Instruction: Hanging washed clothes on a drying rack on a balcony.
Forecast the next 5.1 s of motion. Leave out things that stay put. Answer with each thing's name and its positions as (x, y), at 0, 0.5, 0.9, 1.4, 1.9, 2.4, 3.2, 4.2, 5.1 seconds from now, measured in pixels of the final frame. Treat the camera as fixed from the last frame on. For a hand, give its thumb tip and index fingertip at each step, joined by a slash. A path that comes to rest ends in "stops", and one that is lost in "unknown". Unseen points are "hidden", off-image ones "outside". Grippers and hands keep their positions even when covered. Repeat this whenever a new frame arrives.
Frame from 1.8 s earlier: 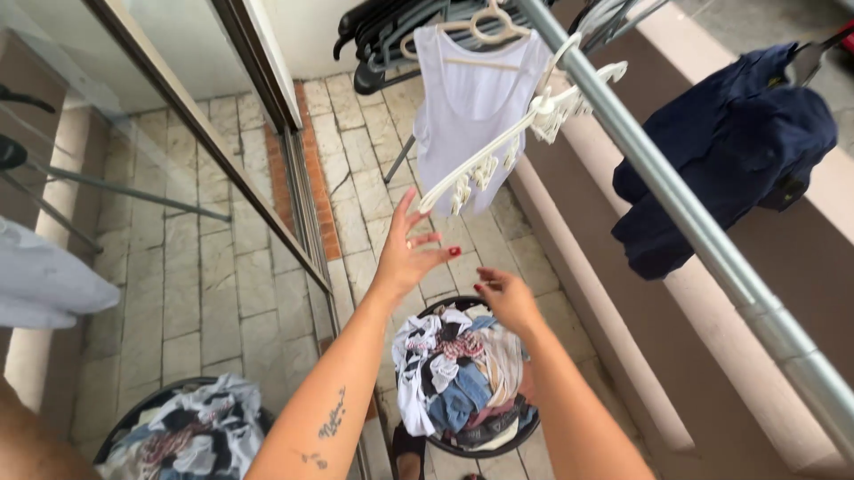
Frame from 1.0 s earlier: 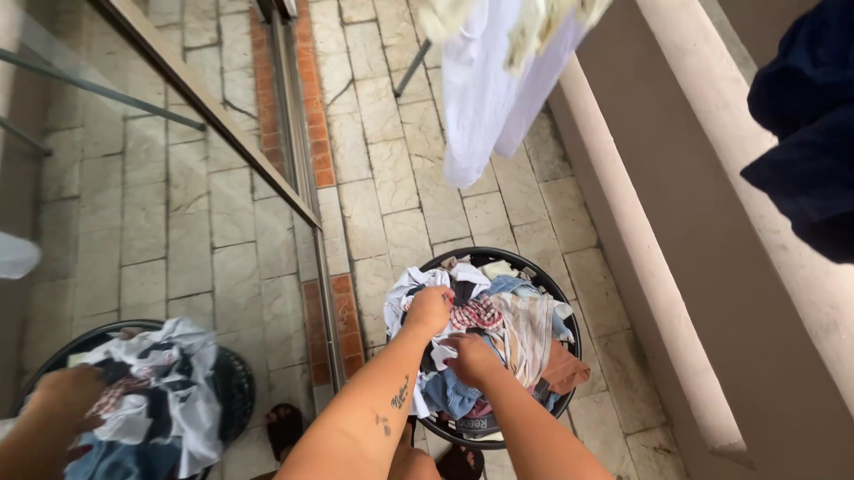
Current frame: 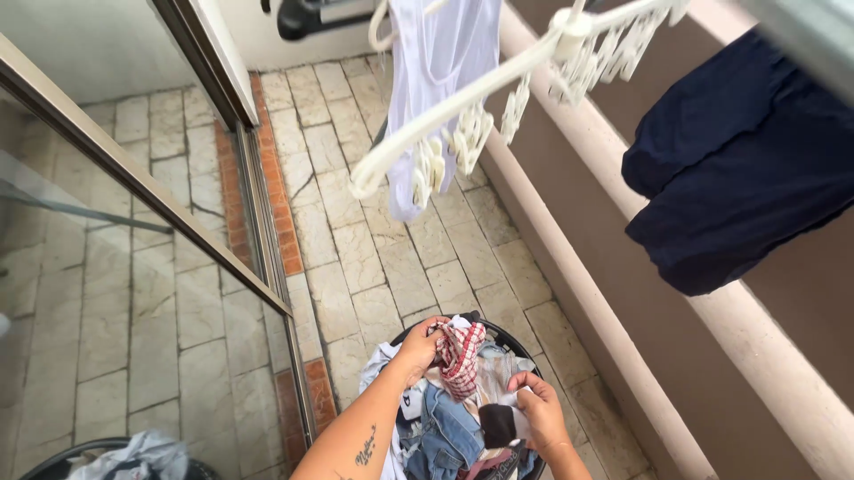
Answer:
white plastic clip hanger: (560, 40) (560, 40) (560, 40) (560, 40) (560, 40) (560, 40) (560, 40) (560, 40) (582, 88)
white and black sock: (462, 323) (503, 266) (545, 263) (535, 328) (583, 296) (524, 299) (538, 335) (495, 338) (554, 360)
red and white checked cloth: (460, 355) (522, 341) (619, 439) outside (633, 478) outside outside (650, 471) (659, 436)
white and black sock: (502, 419) (518, 417) outside outside outside outside outside outside outside
left hand: (449, 329)/(455, 325) (490, 313)/(489, 279) (542, 304)/(521, 253) (512, 255)/(511, 237) (233, 245)/(125, 155) (490, 321)/(467, 270) (413, 324)/(423, 302) (442, 370)/(393, 328) (549, 153)/(537, 134)
right hand: (515, 395)/(509, 388) (527, 319)/(527, 313) (646, 317)/(618, 291) (581, 336)/(566, 335) (641, 312)/(619, 303) (605, 318)/(597, 306) (655, 312)/(628, 299) (647, 301)/(629, 274) (605, 294)/(604, 296)

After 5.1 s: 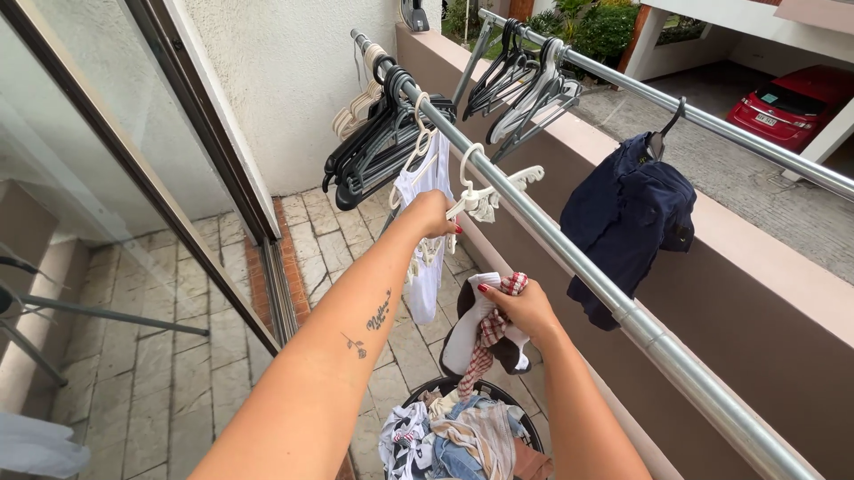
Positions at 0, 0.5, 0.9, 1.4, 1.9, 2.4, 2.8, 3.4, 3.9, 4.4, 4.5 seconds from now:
white plastic clip hanger: (470, 201) (479, 215) (484, 215) (485, 220) (485, 225) (478, 223) (479, 222) (475, 226) (477, 228) (486, 221) (486, 221)
white and black sock: (467, 327) (451, 321) (465, 318) (456, 319) (480, 312) (476, 321) (476, 331) (478, 322) (471, 327) (482, 319) (475, 326)
white and black sock: (512, 352) (491, 341) (499, 348) (490, 352) (513, 345) (510, 356) (517, 364) (513, 359) (506, 365) stops
left hand: (456, 233)/(451, 224) (460, 243)/(458, 238) (465, 242)/(465, 236) (470, 247)/(465, 242) (449, 254)/(463, 247) (500, 258)/(489, 251) (495, 257)/(483, 260) (488, 256)/(468, 250) (495, 268)/(477, 253) (486, 272)/(483, 268) (491, 292)/(488, 282)
right hand: (481, 290)/(487, 294) (469, 276)/(473, 279) (468, 282)/(476, 287) (470, 277)/(467, 285) (496, 265)/(507, 257) (491, 278)/(497, 278) (487, 295)/(487, 296) (502, 286)/(501, 282) (503, 287)/(501, 279) (516, 292)/(509, 284) (516, 294)/(508, 286)

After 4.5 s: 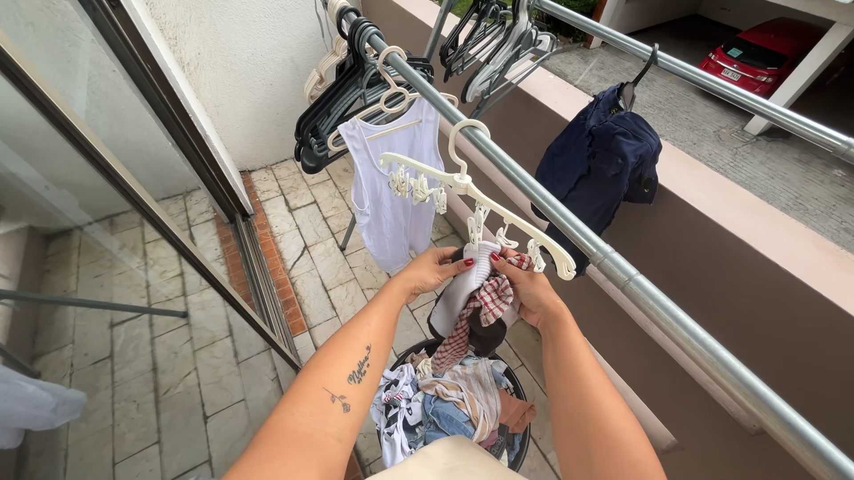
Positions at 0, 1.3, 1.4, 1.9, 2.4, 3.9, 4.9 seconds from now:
white plastic clip hanger: (462, 185) (462, 185) (462, 185) (462, 185) (462, 185) (475, 196) (476, 189)
white and black sock: (456, 293) (462, 293) (462, 293) (469, 271) (497, 237) stops
red and white checked cloth: (486, 301) (494, 301) (493, 301) (493, 295) (475, 281) (442, 295) (453, 282)
white and black sock: (490, 333) (494, 336) (493, 336) (508, 330) (513, 326) (472, 311) (474, 307)
left hand: (471, 259)/(467, 250) (405, 262)/(396, 256) (447, 270)/(442, 256) (485, 283)/(454, 247) (457, 237)/(459, 237) (453, 225)/(452, 216) (457, 220)/(453, 198)
right hand: (495, 259)/(487, 251) (497, 258)/(489, 251) (494, 257)/(484, 250) (498, 259)/(492, 256) (509, 266)/(509, 264) (463, 244)/(458, 245) (473, 238)/(468, 234)

